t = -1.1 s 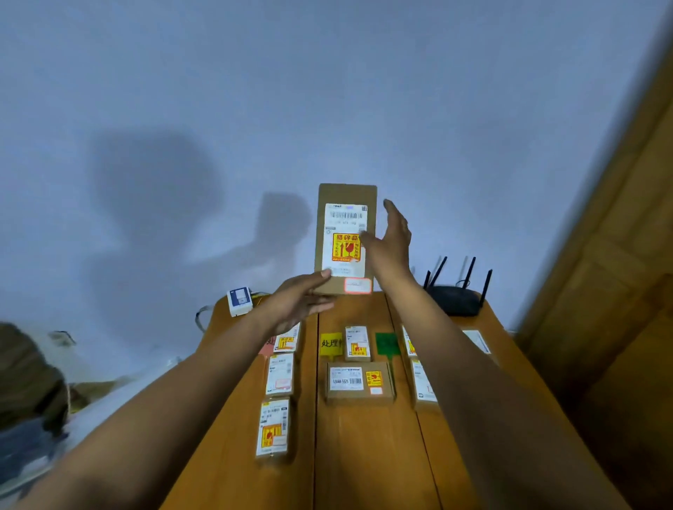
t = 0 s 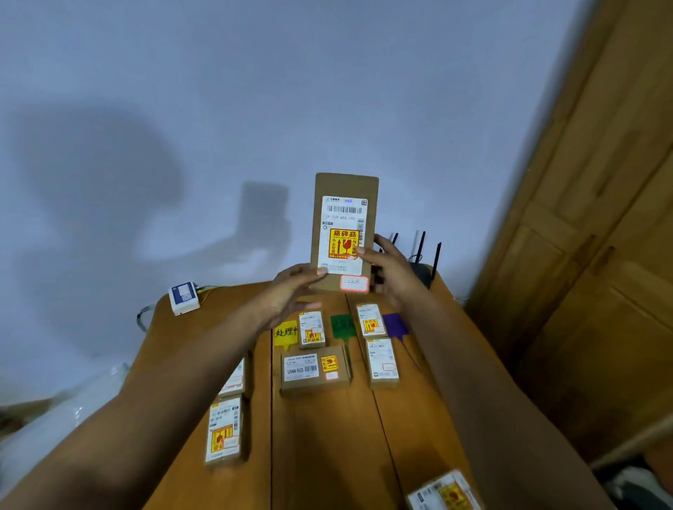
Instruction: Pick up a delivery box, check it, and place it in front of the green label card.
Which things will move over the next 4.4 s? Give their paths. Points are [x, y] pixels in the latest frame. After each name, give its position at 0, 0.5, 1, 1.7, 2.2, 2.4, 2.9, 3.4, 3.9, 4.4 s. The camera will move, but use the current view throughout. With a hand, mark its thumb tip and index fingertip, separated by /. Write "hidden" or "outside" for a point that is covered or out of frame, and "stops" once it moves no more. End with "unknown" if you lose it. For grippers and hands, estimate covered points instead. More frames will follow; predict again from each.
large flat brown delivery box: [344, 233] [368, 384] [406, 419] [406, 413] stops
small delivery box with white label and yellow sticker: [444, 496] [444, 496] [444, 496] [444, 496] [437, 502] [419, 486] [292, 368] [206, 320] [257, 361] [314, 417]
left hand: [326, 273]/[324, 269] [360, 390]/[358, 392] [404, 437]/[398, 429] [420, 509]/[388, 497] [423, 504]/[406, 496] [412, 471]/[392, 469] [299, 343]/[278, 313] [195, 337]/[184, 303] [257, 389]/[257, 368] [315, 430]/[312, 429]
right hand: [355, 253]/[362, 238] [376, 377]/[380, 391] [418, 415]/[420, 427] [452, 440]/[461, 447] [450, 464]/[454, 481] [429, 457]/[438, 481] [306, 381]/[319, 369] [224, 358]/[225, 333] [271, 385]/[267, 388] [328, 429]/[322, 440]

